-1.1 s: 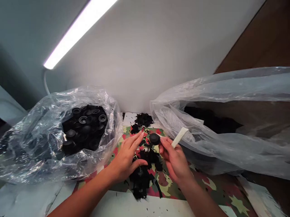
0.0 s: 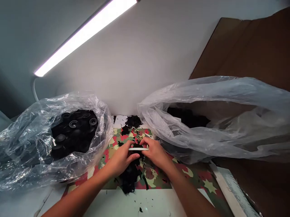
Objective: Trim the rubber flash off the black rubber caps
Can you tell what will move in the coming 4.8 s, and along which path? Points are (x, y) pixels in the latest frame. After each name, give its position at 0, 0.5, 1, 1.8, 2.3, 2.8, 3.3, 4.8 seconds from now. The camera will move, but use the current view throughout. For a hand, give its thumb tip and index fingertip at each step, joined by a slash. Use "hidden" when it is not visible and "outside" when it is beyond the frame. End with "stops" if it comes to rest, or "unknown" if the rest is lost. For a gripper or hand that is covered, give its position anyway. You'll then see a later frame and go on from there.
white trimming stick: (138, 149) (161, 140) (152, 164) (151, 168) (164, 151) (140, 156) (134, 171) (137, 161)
black rubber cap: (135, 146) (125, 143) (129, 145) (129, 147) (127, 146) (132, 147) (131, 151) (121, 144)
left hand: (139, 155)/(138, 146) (131, 143)/(129, 135) (133, 149)/(128, 135) (134, 153)/(128, 133) (131, 148)/(132, 140) (133, 150)/(133, 141) (132, 156)/(136, 148) (122, 137)/(123, 145)
right hand: (143, 151)/(140, 148) (147, 136)/(137, 143) (135, 149)/(135, 153) (137, 148)/(134, 151) (146, 140)/(143, 142) (138, 148)/(135, 147) (134, 149)/(136, 156) (135, 149)/(141, 158)

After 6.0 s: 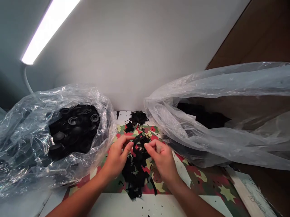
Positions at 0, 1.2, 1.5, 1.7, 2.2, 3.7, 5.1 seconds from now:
white trimming stick: hidden (137, 165) (137, 178) (126, 198) (146, 163) (159, 142) (158, 138)
black rubber cap: (136, 143) (135, 151) (133, 152) (118, 135) (134, 150) (137, 146) hidden
left hand: (134, 143)/(135, 141) (135, 152)/(140, 151) (133, 144)/(134, 149) (122, 131)/(121, 137) (133, 145)/(135, 148) (137, 148)/(137, 141) unknown
right hand: (143, 143)/(149, 154) (139, 153)/(143, 160) (135, 159)/(142, 170) (130, 167)/(134, 176) (142, 148)/(136, 146) (143, 144)/(144, 157) (148, 141)/(145, 142)

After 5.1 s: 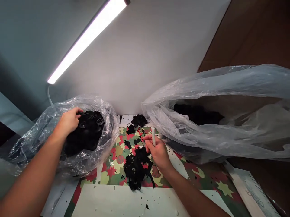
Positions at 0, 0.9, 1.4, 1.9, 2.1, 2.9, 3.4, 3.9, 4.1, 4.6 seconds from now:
white trimming stick: (154, 137) (163, 147) (150, 167) (150, 170) (150, 170) (135, 164) (135, 162) (134, 169) (139, 173) (136, 174)
black rubber cap: hidden (135, 137) (131, 146) (130, 148) (131, 148) (134, 148) (133, 149) (132, 153) (131, 153) (129, 149)
right hand: (144, 139)/(143, 141) (147, 136)/(147, 138) (137, 149)/(133, 152) (138, 150)/(133, 153) (139, 148)/(134, 151) (135, 150)/(137, 150) (135, 153)/(135, 149) (139, 154)/(139, 160) (139, 157)/(142, 163) (135, 153)/(141, 163)

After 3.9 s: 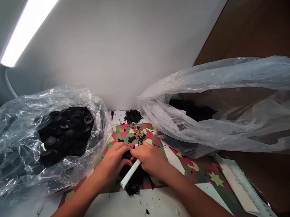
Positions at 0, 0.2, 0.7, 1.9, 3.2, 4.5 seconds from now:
white trimming stick: (130, 173) (136, 177) (135, 181) (149, 141) (133, 168) (127, 191)
black rubber cap: (128, 155) (127, 155) (125, 152) (128, 147) (130, 154) (119, 143)
left hand: (129, 159)/(134, 155) (130, 159)/(132, 157) (133, 154)/(131, 154) (127, 147)/(129, 144) (132, 159)/(134, 140) (120, 140)/(120, 138)
right hand: (135, 155)/(136, 162) (136, 159)/(140, 166) (133, 155)/(139, 167) (132, 146)/(137, 159) (131, 155)/(133, 151) (131, 161)/(135, 173)

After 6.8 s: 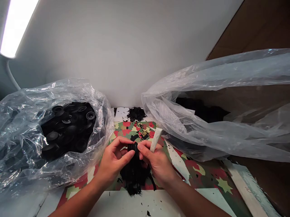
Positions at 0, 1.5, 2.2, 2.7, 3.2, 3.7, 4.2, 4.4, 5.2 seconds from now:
white trimming stick: (155, 140) (133, 169) (181, 147) (164, 180) (162, 182) (162, 180) (162, 165) (173, 153) (161, 143)
black rubber cap: (132, 148) (129, 154) (124, 153) (125, 153) (124, 153) (124, 153) (127, 153) (128, 153) (130, 151)
left hand: (136, 151)/(133, 146) (135, 153)/(133, 154) (135, 157)/(131, 158) (132, 151)/(130, 154) (130, 152)/(130, 155) (130, 153)/(130, 156) (134, 153)/(131, 154) (136, 155)/(132, 153) (136, 158)/(133, 150)
right hand: (137, 144)/(141, 158) (141, 150)/(137, 155) (163, 136)/(147, 145) (138, 158)/(136, 163) (138, 157)/(135, 164) (139, 157)/(135, 164) (143, 145)/(141, 150) (145, 146)/(144, 151) (137, 151)/(141, 157)

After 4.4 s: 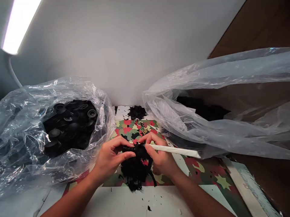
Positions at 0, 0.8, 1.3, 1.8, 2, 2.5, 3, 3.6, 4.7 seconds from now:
white trimming stick: (173, 150) (162, 140) (161, 141) (183, 155) (172, 167) (178, 164) (175, 152) (170, 155) (170, 159)
black rubber cap: hidden hidden hidden hidden hidden hidden hidden (59, 99) (110, 178)
left hand: (137, 152)/(133, 149) (137, 154)/(134, 147) (137, 158)/(133, 141) (137, 155)/(135, 147) (135, 152)/(134, 148) (93, 118)/(99, 111) (112, 123)/(113, 125) (65, 101)/(64, 103) (101, 170)/(110, 163)
right hand: (145, 143)/(145, 148) (138, 147)/(142, 153) (137, 147)/(142, 153) (156, 138)/(143, 146) (145, 146)/(142, 143) (161, 138)/(146, 142) (161, 133)/(147, 142) (152, 138)/(142, 148) (147, 140)/(143, 140)

